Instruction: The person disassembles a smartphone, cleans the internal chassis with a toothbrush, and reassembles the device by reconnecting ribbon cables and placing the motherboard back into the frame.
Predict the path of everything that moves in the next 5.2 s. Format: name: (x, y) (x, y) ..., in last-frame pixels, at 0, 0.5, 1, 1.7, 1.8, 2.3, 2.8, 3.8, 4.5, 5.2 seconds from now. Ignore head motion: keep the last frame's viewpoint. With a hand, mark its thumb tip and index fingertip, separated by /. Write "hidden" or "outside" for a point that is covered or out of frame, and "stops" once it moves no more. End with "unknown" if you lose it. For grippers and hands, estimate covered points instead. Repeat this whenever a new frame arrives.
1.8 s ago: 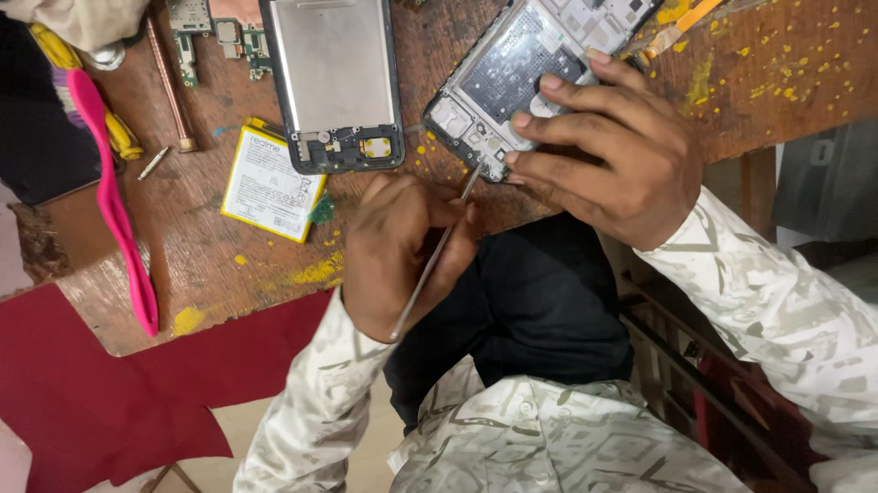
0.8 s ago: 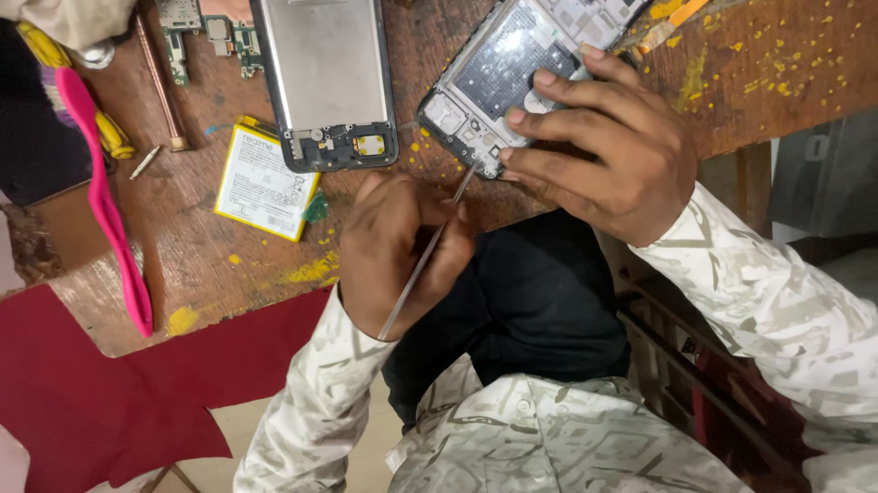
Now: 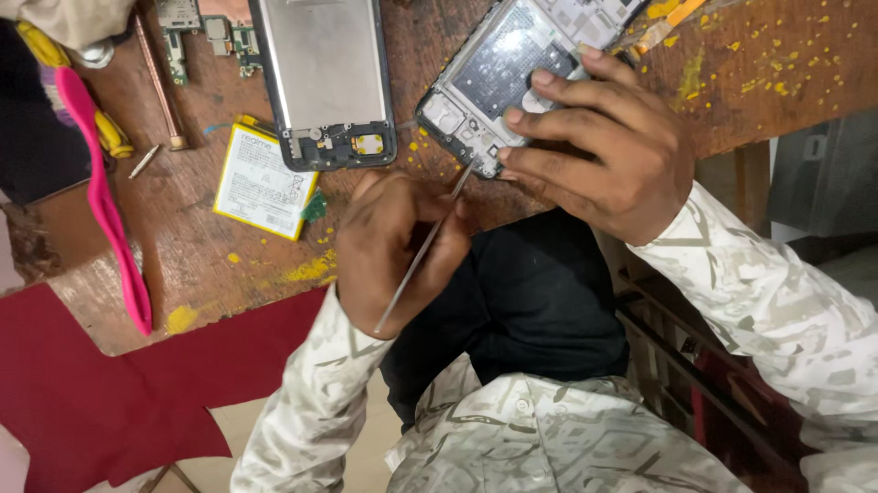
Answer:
metal tweezers: (424, 248) (425, 253) (432, 255) (423, 254) (423, 252) (428, 252) (432, 250) (430, 255) (409, 251) (396, 243)
left hand: (458, 223)/(441, 228) (462, 220)/(441, 222) (466, 223)/(446, 223) (458, 216)/(438, 219) (459, 214)/(439, 216) (462, 219)/(443, 215) (464, 218)/(444, 217) (462, 219)/(439, 225) (445, 214)/(428, 220) (435, 192)/(416, 213)

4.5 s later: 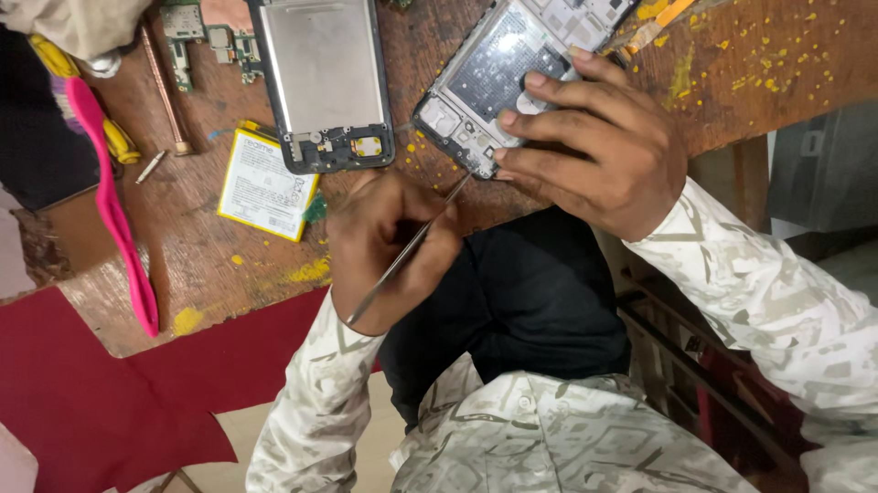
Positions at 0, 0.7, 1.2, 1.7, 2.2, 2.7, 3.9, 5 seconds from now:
metal tweezers: (409, 249) (396, 242) (408, 246) (374, 279) (138, 174) stops
pink toothbrush: (108, 203) (108, 203) (108, 203) (108, 203) (118, 182) (419, 250) (414, 264) (378, 219)
left hand: (445, 214)/(428, 219) (434, 192)/(416, 212) (444, 192)/(424, 214) (385, 259)/(372, 254) (113, 237)/(58, 218) (409, 305)/(390, 266) (388, 314)/(409, 286) (375, 285)/(386, 240)
right hand: (505, 177)/(509, 158) (507, 170)/(513, 155) (508, 168)/(510, 150) (508, 170)/(515, 148) (521, 168)/(526, 147) (512, 180)/(516, 165) stops

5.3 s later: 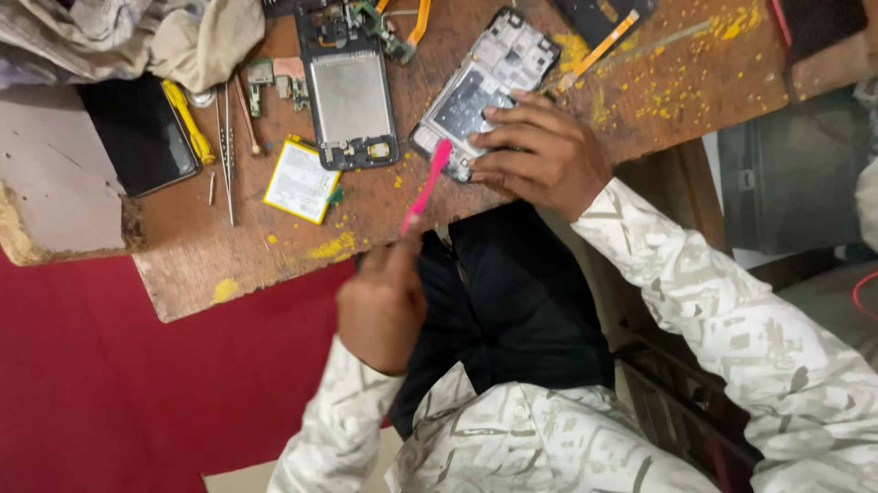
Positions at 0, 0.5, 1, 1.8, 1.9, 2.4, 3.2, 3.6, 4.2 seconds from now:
pink toothbrush: (410, 223) (391, 206) (405, 196) (413, 225) (429, 236) (402, 225) (348, 262) (171, 174) (196, 160)
left hand: (405, 259)/(413, 221) (386, 240)/(392, 201) (402, 230)/(405, 195) (406, 260)/(412, 220) (424, 278)/(434, 231) (394, 256)/(401, 229) (359, 303)/(349, 273) (209, 229)/(191, 190) (204, 216)/(179, 189)
right hand: (481, 173)/(488, 159) (484, 177)/(487, 166) (480, 177)/(482, 168) (483, 169)/(482, 159) (481, 171)/(485, 160) (483, 174)/(483, 158) (481, 170)/(476, 140) (537, 258)/(548, 231) (608, 290)/(611, 285)

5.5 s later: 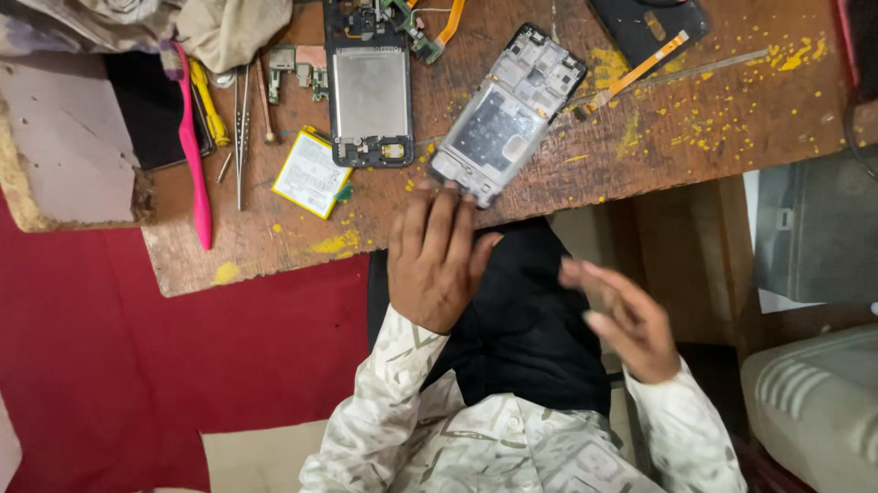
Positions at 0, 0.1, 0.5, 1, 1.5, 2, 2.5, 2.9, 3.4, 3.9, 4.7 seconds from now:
green circuit board with ribbon cables: (416, 34) (416, 34) (416, 34) (423, 26) (411, 62) (392, 113) (481, 278) (507, 340) (540, 385) (540, 385) (516, 383)
left hand: (492, 232)/(469, 194) (489, 231)/(479, 200) (474, 213)/(470, 185) (423, 65)/(424, 16) (396, 30)/outside (343, 123)/(342, 100) (426, 263)/(454, 255) (442, 327)/(474, 314) (468, 370)/(504, 359) (466, 373)/(505, 361) (509, 394)/(512, 381)
right hand: (589, 319)/(585, 269) (555, 281)/(558, 244) (504, 229)/(515, 174) (501, 224)/(515, 176) (501, 222)/(515, 172) (520, 226)/(538, 183) (516, 312)/(526, 267) (561, 372)/(540, 320) (617, 420)/(557, 362) (612, 413)/(560, 365) (537, 409)/(547, 384)

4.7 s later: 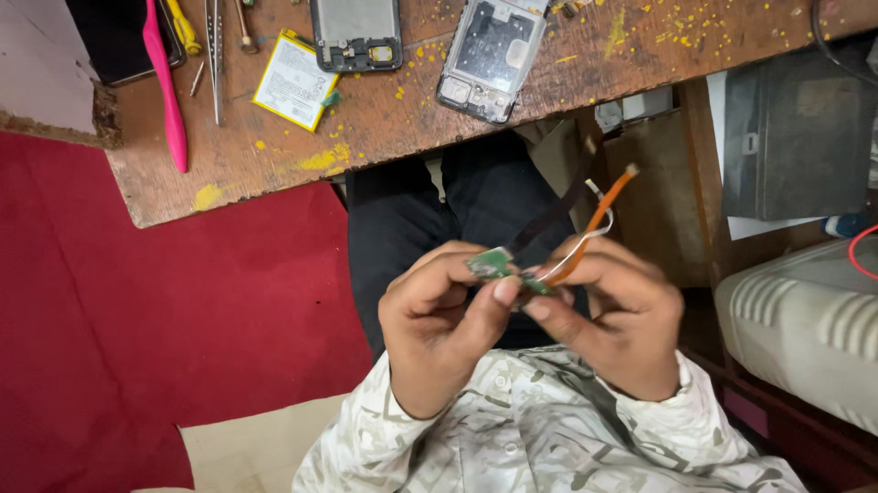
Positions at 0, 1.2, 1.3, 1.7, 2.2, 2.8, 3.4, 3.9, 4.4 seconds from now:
silver phone chassis with screen: (498, 30) (498, 30) (498, 30) (498, 30) (498, 30) (498, 30) (498, 30) (498, 30) (494, 48)
green circuit board with ribbon cables: (510, 271) (484, 275) (479, 272) (449, 271) (475, 270) (483, 280) (493, 290) (544, 259) (552, 264)
left hand: (504, 284)/(506, 271) (478, 291)/(483, 290) (469, 287)/(477, 288) (439, 278)/(435, 259) (463, 286)/(470, 269) (461, 295)/(449, 272) (462, 300)/(451, 291) (489, 191)/(462, 135) (490, 146)/(471, 100)
right hand: (532, 304)/(541, 278) (506, 315)/(504, 299) (501, 308)/(495, 291) (500, 301)/(491, 272) (505, 300)/(500, 273) (505, 291)/(513, 261) (514, 277)/(526, 269) (562, 252)/(565, 245) (568, 261)/(576, 251)

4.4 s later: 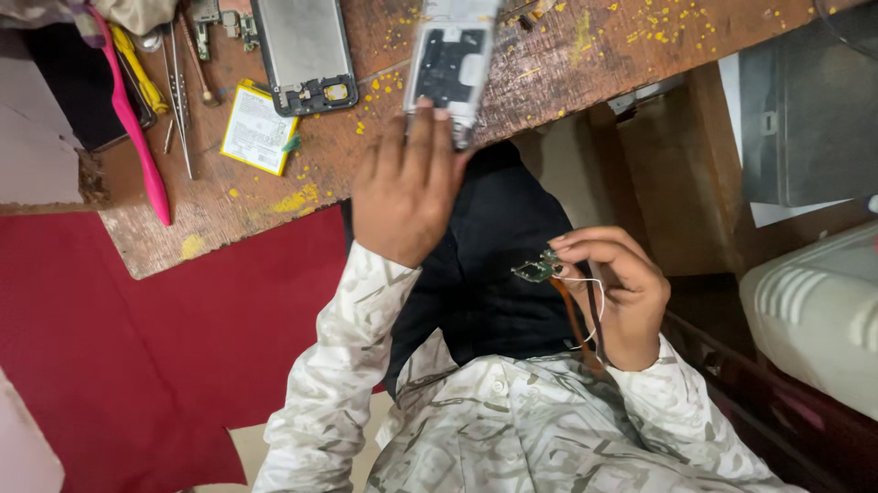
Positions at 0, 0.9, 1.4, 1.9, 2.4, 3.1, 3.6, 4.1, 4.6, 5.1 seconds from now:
silver phone chassis with screen: (454, 52) (381, 44) (378, 44) (374, 44) (386, 34) (442, 72) stops
green circuit board with ribbon cables: (539, 268) (529, 269) (530, 267) (525, 269) (525, 262) (507, 240) (480, 203) (469, 214) (489, 281) (490, 323)
left hand: (463, 153)/(434, 111) (329, 110)/(355, 115) (333, 113)/(357, 111) (352, 120)/(352, 107) (376, 124)/(367, 119) (422, 177)/(422, 146) (406, 174)/(392, 153) (431, 217)/(422, 192) (450, 281)/(429, 278) (451, 323)/(438, 318)
right hand: (556, 263)/(562, 254) (548, 271)/(553, 256) (548, 271)/(552, 255) (545, 275)/(550, 258) (546, 272)/(552, 257) (532, 248)/(535, 237) (509, 222)/(509, 202) (502, 222)/(508, 206) (517, 284)/(522, 287) (494, 336)/(520, 327)

